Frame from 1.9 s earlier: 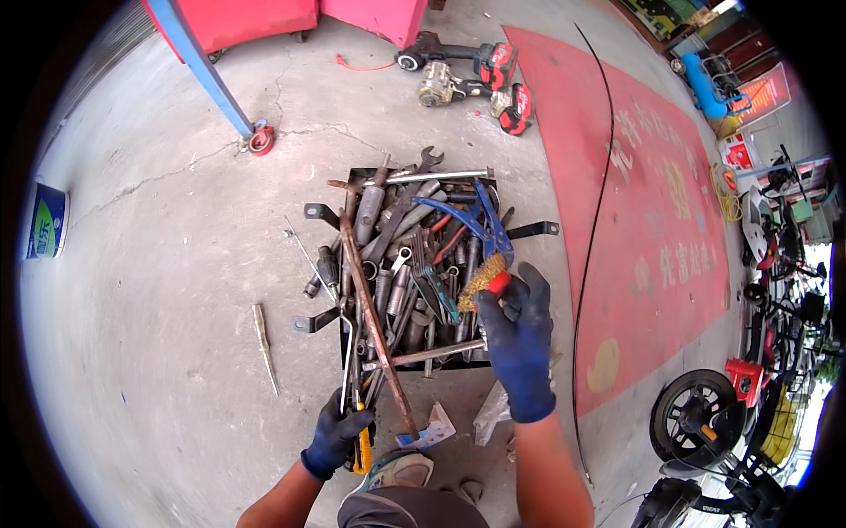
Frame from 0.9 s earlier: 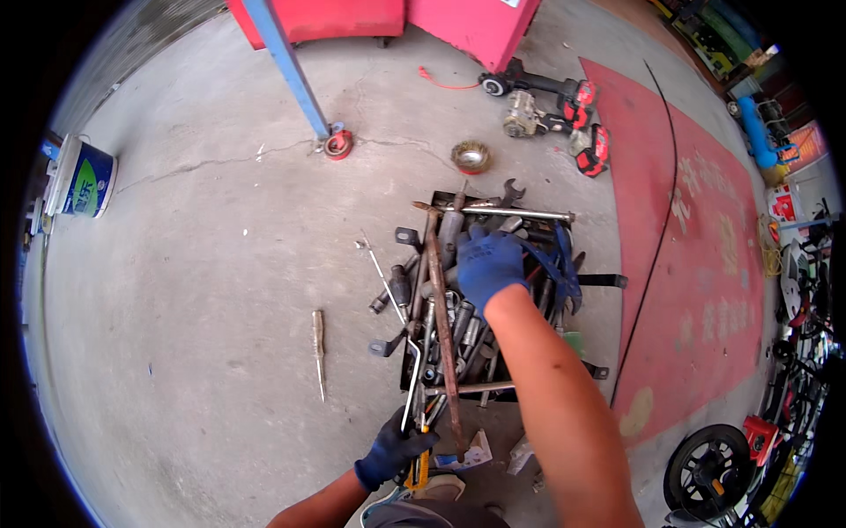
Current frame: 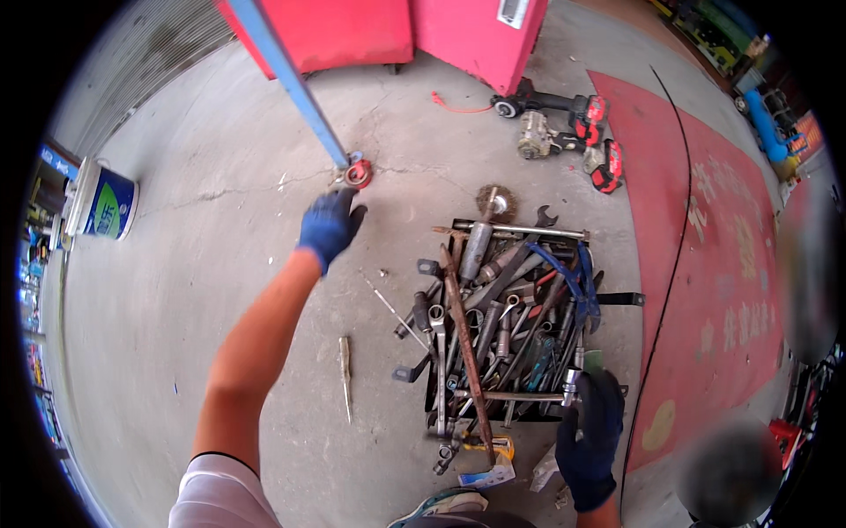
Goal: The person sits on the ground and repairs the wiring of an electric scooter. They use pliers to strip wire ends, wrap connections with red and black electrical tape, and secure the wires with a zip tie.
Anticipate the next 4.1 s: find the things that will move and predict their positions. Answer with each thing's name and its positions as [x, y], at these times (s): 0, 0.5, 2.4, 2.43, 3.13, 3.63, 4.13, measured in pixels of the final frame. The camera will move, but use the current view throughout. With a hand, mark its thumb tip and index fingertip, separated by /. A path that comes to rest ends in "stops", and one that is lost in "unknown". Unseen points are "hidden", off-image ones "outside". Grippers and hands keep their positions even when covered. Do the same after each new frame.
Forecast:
red electrical tape roll: [358, 173] [455, 118] outside stops
long black cable with metal tip: [669, 284] [669, 284] [669, 284] [669, 284] [669, 284] [669, 284] [616, 306]
left hand: [363, 210]/[357, 203] [450, 141]/[447, 138] outside outside outside outside [628, 517]/[630, 506]
right hand: [577, 413]/[584, 382] [601, 476]/[619, 456] outside outside outside outside outside

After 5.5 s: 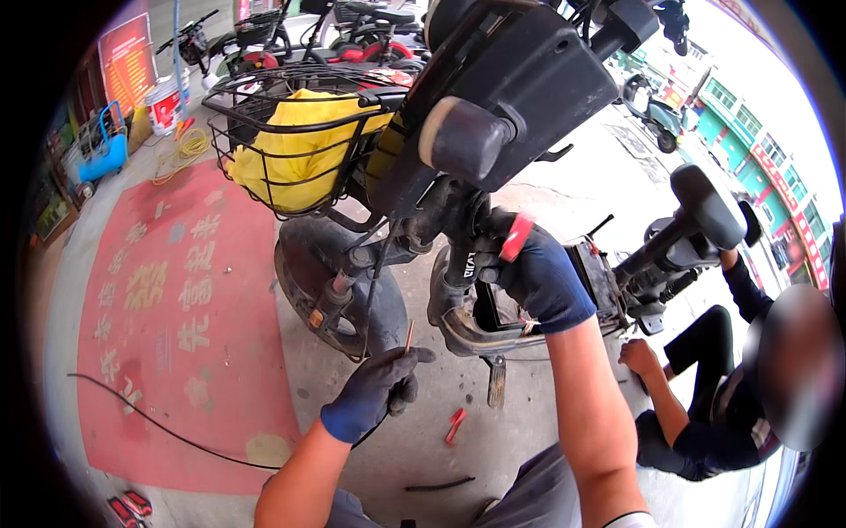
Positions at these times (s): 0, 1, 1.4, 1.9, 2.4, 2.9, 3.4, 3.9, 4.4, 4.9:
red electrical tape roll: [517, 238] [466, 296] [476, 303] [480, 296] [501, 287] [495, 292] [497, 317] [516, 294] [488, 285] [484, 283]
long black cable with metal tip: [225, 457] [243, 471] [233, 446] [243, 428] [251, 427] [267, 424] [257, 428] [250, 422] stops
short black scooter cable end: hidden [446, 266] [456, 263] [458, 262] [459, 271] [470, 267] [459, 271] stops
left hand: [408, 354]/[426, 357] [445, 311]/[453, 322] [465, 311]/[469, 323] [453, 290]/[461, 308] [460, 292]/[470, 308] [502, 289]/[503, 300] [477, 312]/[475, 318] [451, 275]/[469, 297] [453, 290]/[463, 295] [460, 287]/[462, 292]
right hand: [504, 227]/[488, 223] [444, 287]/[439, 282] [461, 293]/[443, 278] [453, 298]/[442, 280] [505, 279]/[483, 282] [493, 289]/[467, 302] [496, 323]/[490, 301] [511, 301]/[507, 289] [483, 295]/[479, 282] [479, 290]/[475, 278]

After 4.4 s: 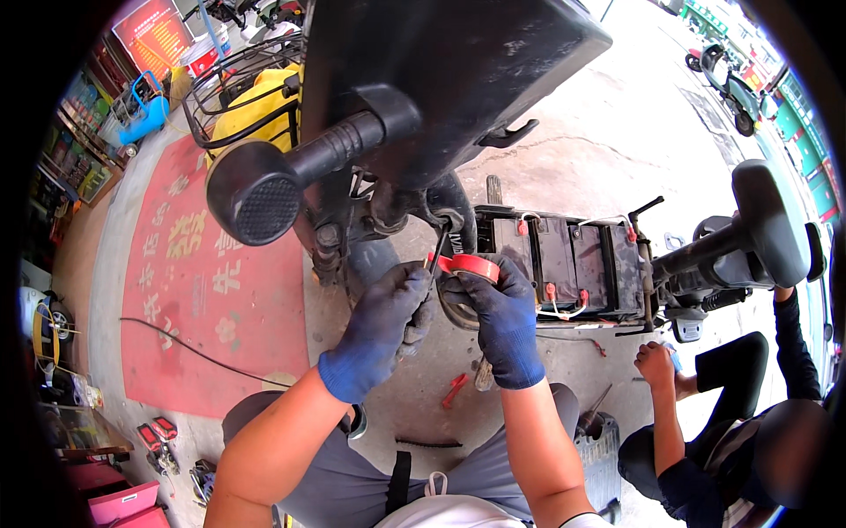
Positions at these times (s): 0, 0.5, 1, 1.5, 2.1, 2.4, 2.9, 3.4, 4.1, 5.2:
red electrical tape roll: [475, 268] [467, 267] [473, 266] [473, 269] [424, 231] [402, 240] [418, 253] [449, 286] [448, 271] [398, 264]
short black scooter cable end: [438, 251] [439, 250] [443, 251] [442, 254] [440, 255] [439, 256] [437, 257] [436, 263] stops
left hand: [422, 274]/[437, 279] [427, 273]/[439, 274] [433, 278]/[443, 262] [432, 279]/[441, 262] [439, 289]/[438, 272] [434, 286]/[431, 269] [434, 282]/[435, 277] [436, 287]/[430, 284] [442, 282]/[445, 298] [435, 292]/[443, 284]
right hand: [467, 278]/[466, 262] [458, 274]/[459, 259] [466, 279]/[464, 257] [470, 279]/[466, 259] [430, 246]/[435, 231] [435, 242]/[433, 221] [424, 284]/[419, 264] [447, 305]/[447, 276] [434, 288]/[430, 246] [436, 284]/[439, 254]

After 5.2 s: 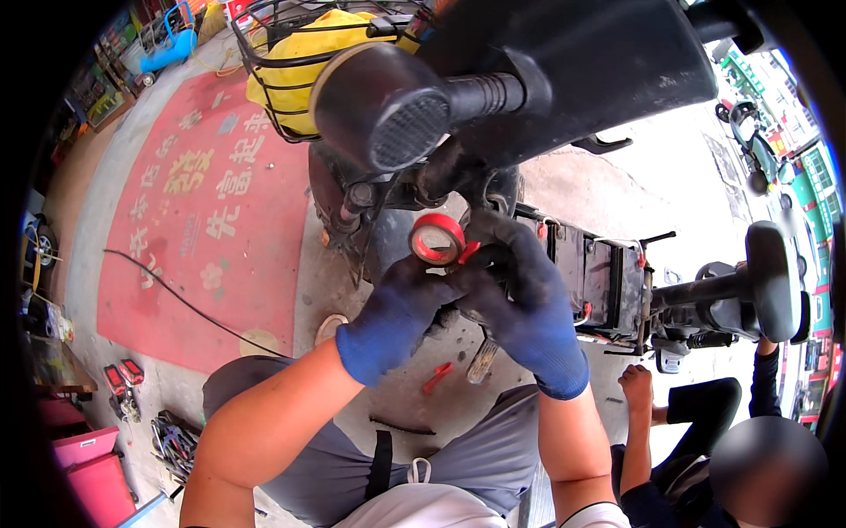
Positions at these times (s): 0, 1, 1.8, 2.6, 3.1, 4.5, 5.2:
red electrical tape roll: [438, 239] [474, 273] [446, 252] [486, 303] [499, 317] [469, 303] [477, 350]
left hand: [465, 276]/[471, 268] [461, 274]/[450, 249] [462, 279]/[469, 286] [455, 294]/[457, 272] [452, 287]/[461, 282] [461, 284]/[460, 288] [449, 288]/[450, 285]
right hand: [474, 267]/[482, 237] [476, 287]/[462, 257] [475, 245]/[467, 238] [503, 282]/[484, 291] [512, 303]/[490, 301] [463, 272]/[451, 244] [471, 313]/[471, 326]

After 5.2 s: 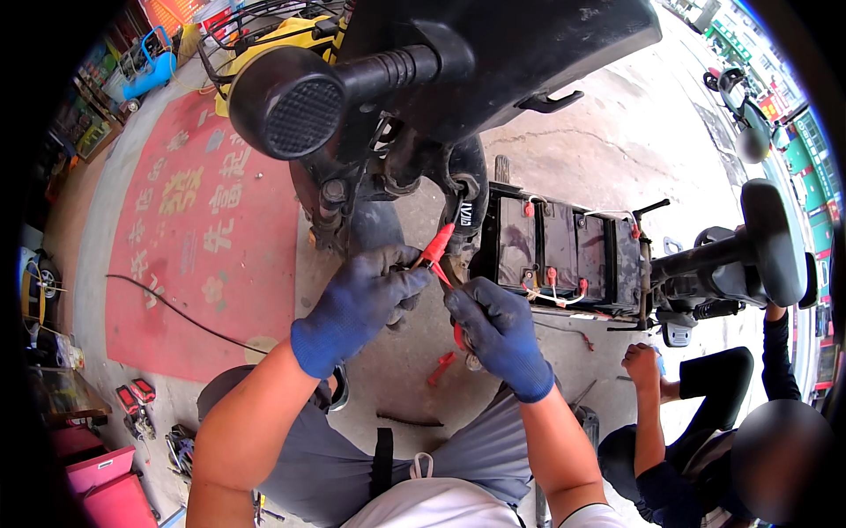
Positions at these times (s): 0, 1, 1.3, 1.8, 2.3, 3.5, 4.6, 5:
red electrical tape roll: [464, 335] [451, 254] [451, 255] [464, 272] [434, 359] [458, 355] [345, 297] [351, 294]
long black cable with metal tip: [235, 342] [243, 347] [233, 345] [217, 337] [243, 339] [253, 340] [204, 326] [217, 328]
short black scooter cable end: [438, 244] [442, 247] [434, 249] [458, 210] [473, 191] stops
long strip of red tape: hidden hidden hidden hidden hidden hidden [507, 317] [455, 324]
left hand: [427, 274]/[430, 271] [419, 301]/[421, 298] [407, 324]/[406, 320] [384, 270]/[398, 272] [379, 252]/[394, 256] [438, 377]/[441, 337] [349, 287]/[340, 258] [356, 280]/[361, 265]
right hand: [453, 298]/[456, 311] [448, 228]/[447, 201] [447, 200]/[434, 213] [460, 250]/[462, 199] [456, 351]/[437, 320] [481, 380]/[498, 297] [622, 332]/[615, 316] [472, 326]/[453, 299]

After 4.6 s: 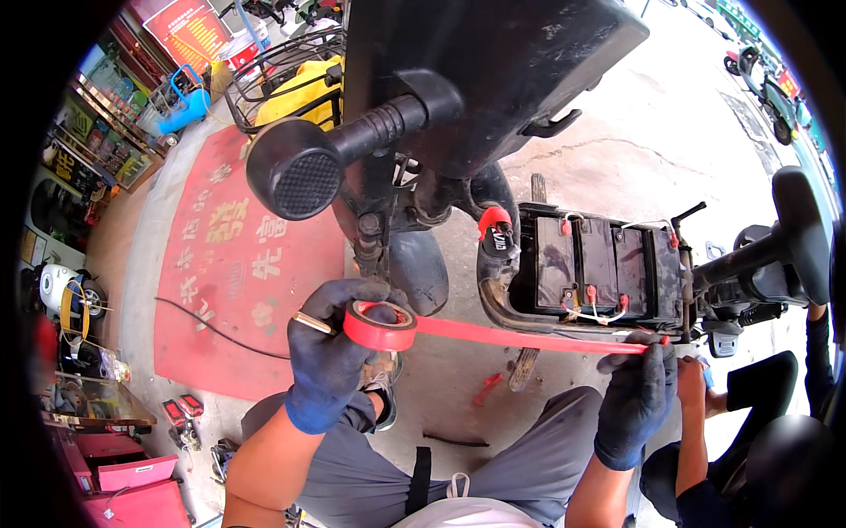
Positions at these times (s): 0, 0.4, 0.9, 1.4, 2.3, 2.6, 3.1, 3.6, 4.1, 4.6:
red electrical tape roll: [381, 325] [387, 322] [411, 339] [510, 384] hidden hidden hidden hidden hidden hidden
long black cable with metal tip: [251, 350] [263, 352] [256, 347] [260, 363] [275, 335] [287, 337] [300, 346] [312, 344] [318, 341] [325, 341]
short black scooter cable end: [494, 220] [494, 220] [494, 220] [494, 220] [488, 218] [500, 237] [515, 264] [529, 274] [536, 268] [542, 266]
long strip of red tape: [535, 341] [486, 348] [422, 370] hidden hidden hidden hidden hidden hidden hidden
left hand: [383, 316]/[376, 289] [391, 309]/[397, 295] [406, 331]/[404, 303] [439, 361]/[444, 331] [435, 261]/[445, 242] [473, 255]/[486, 227] [507, 238]/[515, 223] [523, 245]/[533, 232] [528, 248]/[531, 232] [531, 252]/[535, 230]
right hand: [655, 349]/[648, 333] [501, 350]/[484, 325] [452, 396]/[450, 319] [507, 354]/[500, 335] [538, 255]/[550, 199] [504, 248]/[505, 224] [510, 323]/[516, 310] [543, 274]/[547, 279] [545, 292]/[554, 246] [574, 277]/[568, 271]

